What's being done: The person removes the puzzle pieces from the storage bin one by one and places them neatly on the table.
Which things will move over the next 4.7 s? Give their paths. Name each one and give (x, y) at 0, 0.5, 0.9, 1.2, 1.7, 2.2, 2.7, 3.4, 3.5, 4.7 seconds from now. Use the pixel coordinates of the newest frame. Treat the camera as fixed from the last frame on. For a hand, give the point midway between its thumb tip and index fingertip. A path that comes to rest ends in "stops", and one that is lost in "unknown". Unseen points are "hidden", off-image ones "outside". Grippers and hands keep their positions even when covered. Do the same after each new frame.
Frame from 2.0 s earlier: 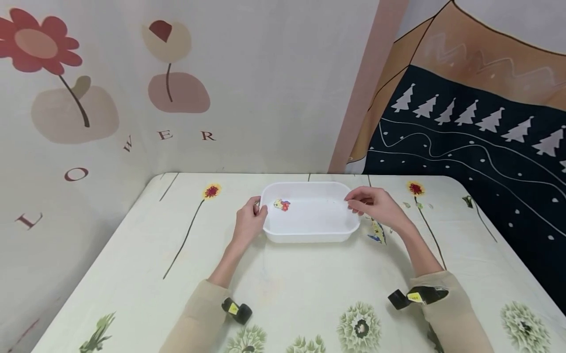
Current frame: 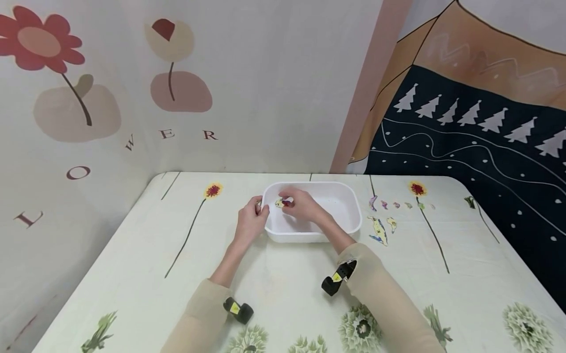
small yellow puzzle piece: (279, 204) (277, 206) (276, 207) (275, 209) (275, 205) (290, 201) (311, 201) (341, 194) (351, 195) (402, 214)
right hand: (274, 202) (274, 205) (270, 209) (270, 211) (267, 203) (285, 202) (305, 201) (338, 193) (347, 193) (398, 215)

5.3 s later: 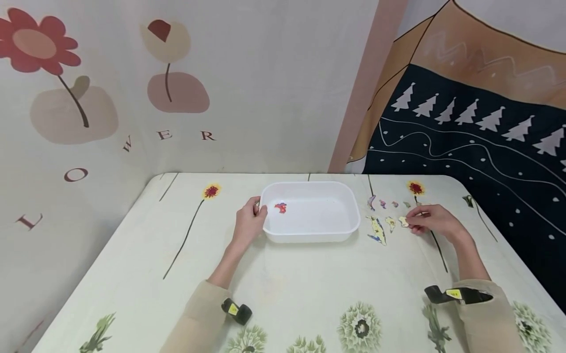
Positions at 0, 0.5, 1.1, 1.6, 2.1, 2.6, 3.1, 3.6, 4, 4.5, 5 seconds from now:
red and blue puzzle piece: (280, 207) (280, 207) (280, 207) (280, 207) (280, 207) (280, 207) (280, 207) (280, 207) (281, 206) (283, 207) (292, 204)
right hand: (399, 220) (400, 217) (379, 206) (356, 201) (328, 201) (300, 201) (281, 199) (275, 203) (275, 209) (274, 205) (284, 203)

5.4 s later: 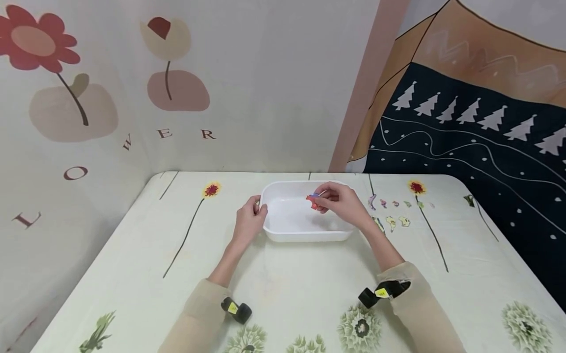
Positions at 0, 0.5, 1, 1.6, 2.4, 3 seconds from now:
red and blue puzzle piece: (314, 201) (336, 199) (375, 192) (399, 199) (419, 219) (419, 220)
right hand: (307, 198) (330, 195) (369, 187) (395, 197) (417, 215) (417, 219)

